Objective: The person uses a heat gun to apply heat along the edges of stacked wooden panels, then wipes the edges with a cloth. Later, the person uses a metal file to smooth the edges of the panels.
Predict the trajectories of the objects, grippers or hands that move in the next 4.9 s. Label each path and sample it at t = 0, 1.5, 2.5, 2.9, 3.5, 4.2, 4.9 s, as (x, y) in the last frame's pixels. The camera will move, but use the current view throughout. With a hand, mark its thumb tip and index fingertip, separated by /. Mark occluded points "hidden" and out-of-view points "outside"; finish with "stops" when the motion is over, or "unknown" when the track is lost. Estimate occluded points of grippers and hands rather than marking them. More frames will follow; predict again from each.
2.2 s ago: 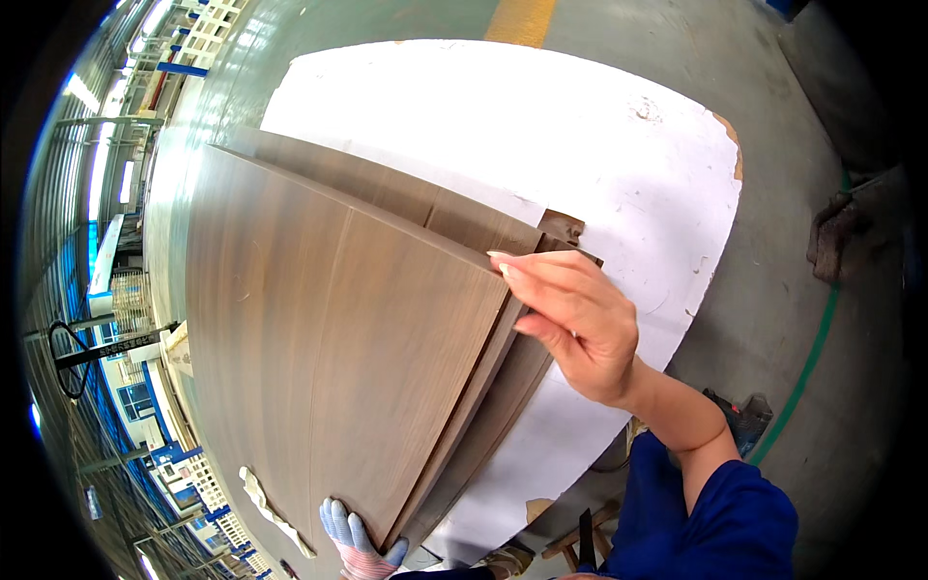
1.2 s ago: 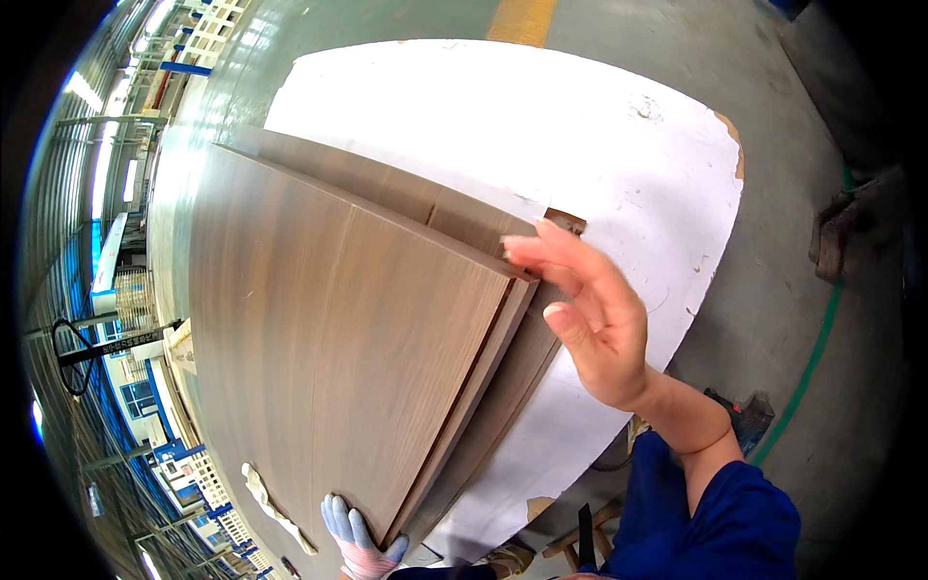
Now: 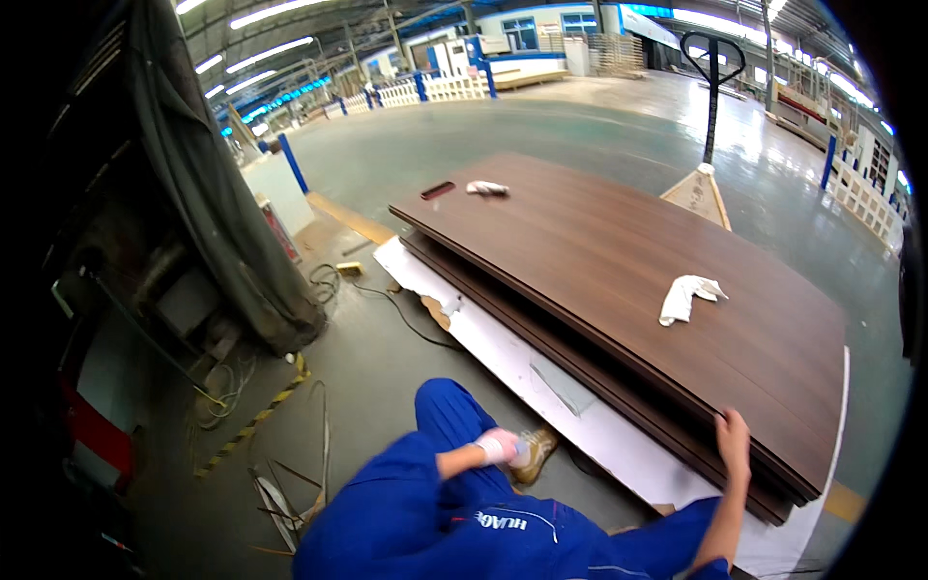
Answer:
pink and blue work glove: (503, 447) (502, 423) (516, 453) (500, 464) (533, 475) (630, 217) (636, 249)
left hand: (522, 452)/(522, 448) (509, 393)/(515, 386) (517, 445)/(538, 440) (494, 459)/(516, 446) (326, 264)/(368, 252) (332, 273)/(360, 247) (343, 260)/(383, 229)
right hand: (722, 419)/(727, 410) (644, 360)/(632, 375) (554, 420)/(542, 426) (518, 417)/(512, 434) (545, 443)/(540, 457) (563, 277)/(570, 272) (455, 326)/(457, 274)

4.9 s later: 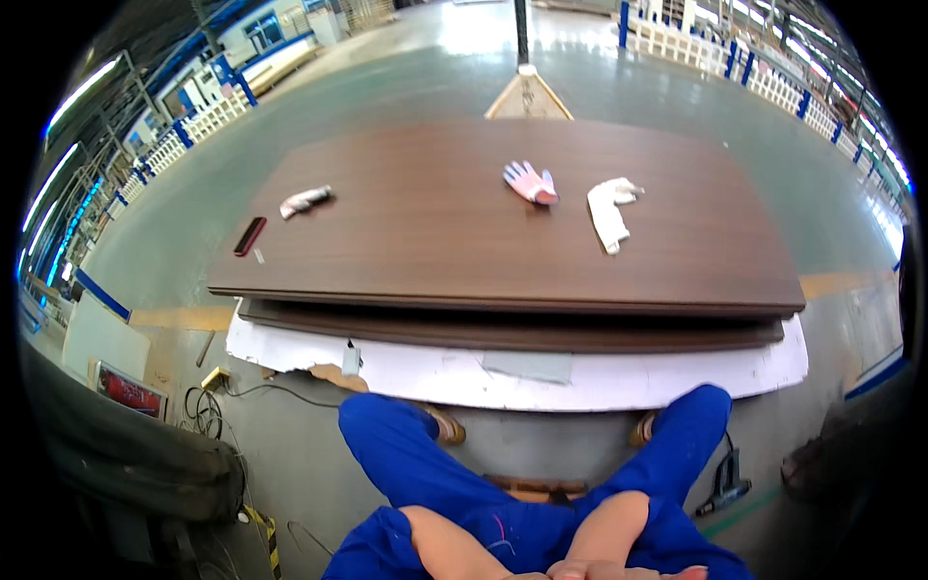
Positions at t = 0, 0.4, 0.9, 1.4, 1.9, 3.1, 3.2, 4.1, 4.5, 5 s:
black flat blade: (349, 344) (349, 344) (349, 344) (349, 344) (349, 344) (368, 360) (362, 364) (649, 396) (765, 479) (772, 357)
left hand: outside/(407, 550) outside unknown

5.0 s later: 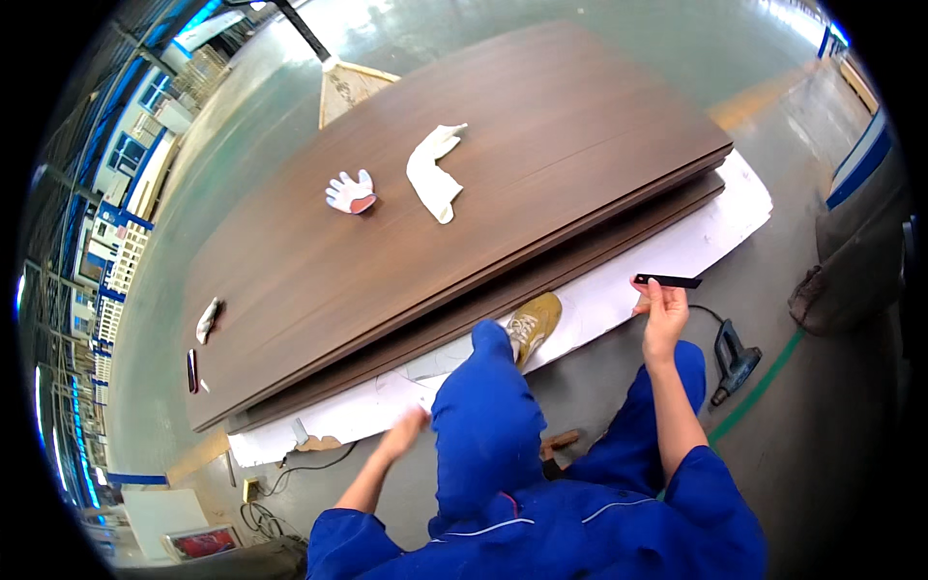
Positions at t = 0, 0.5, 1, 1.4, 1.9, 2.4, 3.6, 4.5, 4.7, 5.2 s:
black flat blade: (667, 281) (627, 285) (592, 274) (537, 221) (517, 205) (493, 194) (498, 196) (495, 197) (493, 199) (493, 211)
left hand: (420, 414)/(425, 417) (461, 420)/(462, 418) (472, 300)/(481, 250) (469, 302)/(497, 279) (480, 284)/(504, 258) (506, 250)/(515, 237) (518, 243)/(516, 231) (510, 249)/(509, 236) (507, 252)/(506, 239) unknown
right hand: (653, 281)/(650, 277) (636, 322)/(635, 327) (611, 320)/(614, 314) (570, 277)/(571, 273) (552, 266)/(551, 270) (530, 264)/(533, 272) (535, 262)/(534, 275) (525, 269)/(526, 280) (522, 272)/(523, 282) (517, 276)/(518, 286)

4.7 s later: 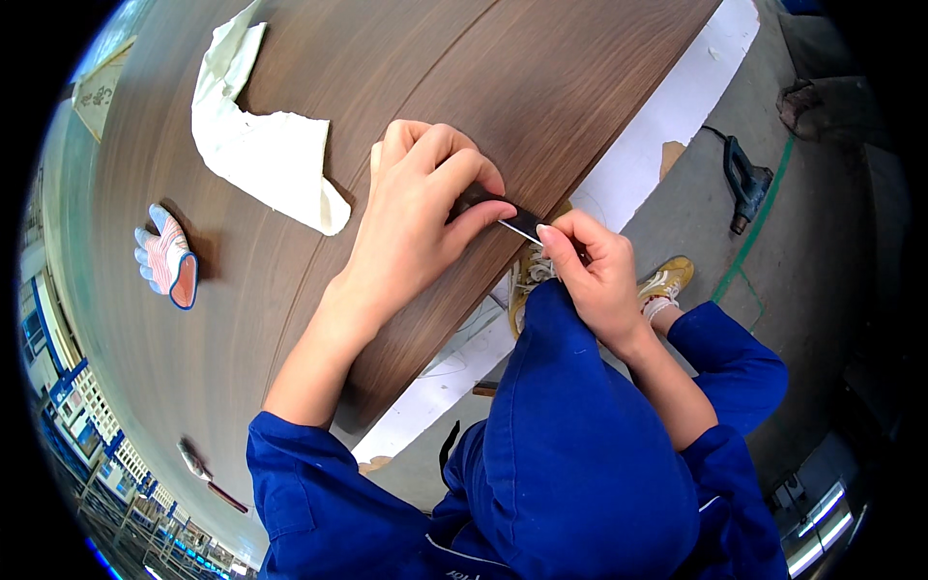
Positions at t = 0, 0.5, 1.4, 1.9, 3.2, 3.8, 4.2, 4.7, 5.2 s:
black flat blade: (518, 220) (508, 230) (498, 211) (510, 215) (508, 210) (422, 460) (395, 427) (385, 435) (385, 435)
right hand: (541, 233)/(545, 247) (534, 245)/(540, 257) (550, 241)/(549, 262) (566, 241)/(557, 258) (569, 243)/(550, 251) (542, 285)/(530, 301) (583, 206)/(557, 216) unknown

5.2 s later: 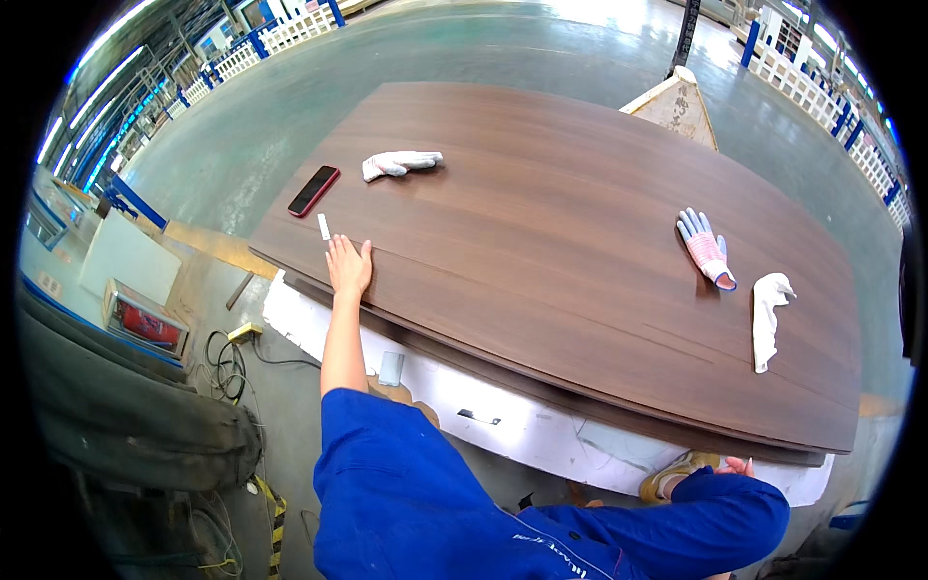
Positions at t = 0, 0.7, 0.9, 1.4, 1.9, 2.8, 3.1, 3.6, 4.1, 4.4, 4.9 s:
silver flat blade: (323, 226) (338, 224) (363, 227) (554, 282) (754, 386) (777, 433) (783, 434) (787, 433) stops
left hand: (367, 243)/(339, 235) (367, 242)/(343, 232) (389, 255)/(370, 236) (563, 343)/(562, 298) (728, 435)/(750, 404) (769, 415)/(777, 412) stops

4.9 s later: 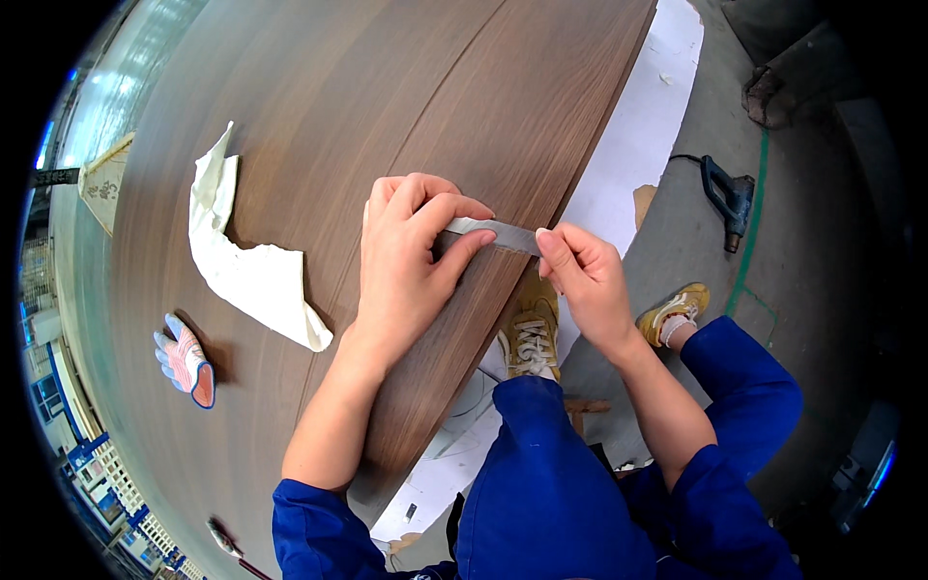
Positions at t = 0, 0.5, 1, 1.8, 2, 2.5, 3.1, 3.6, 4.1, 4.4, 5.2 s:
silver flat blade: (506, 236) (495, 256) (491, 278) (493, 275) (495, 280) (489, 291) (482, 304) (480, 313) (478, 323) (477, 314) (472, 329)
left hand: (477, 235)/(476, 216) (470, 253)/(467, 236) (465, 276)/(462, 260) (468, 275)/(464, 259) (464, 280)/(460, 260) (461, 291)/(455, 274) (456, 304)/(450, 288) (452, 314)/(446, 299) (449, 318)/(443, 303) (451, 317)/(441, 301) (445, 331)/(437, 316)
right hand: (541, 233)/(545, 273) (528, 257)/(531, 290) (520, 281)/(526, 311) (526, 276)/(533, 307) (524, 281)/(530, 311) (519, 296)/(525, 324) (511, 310)/(519, 336) (507, 317)/(515, 342) (504, 325)/(510, 348) (504, 314)/(512, 338) (495, 332)/(505, 353)

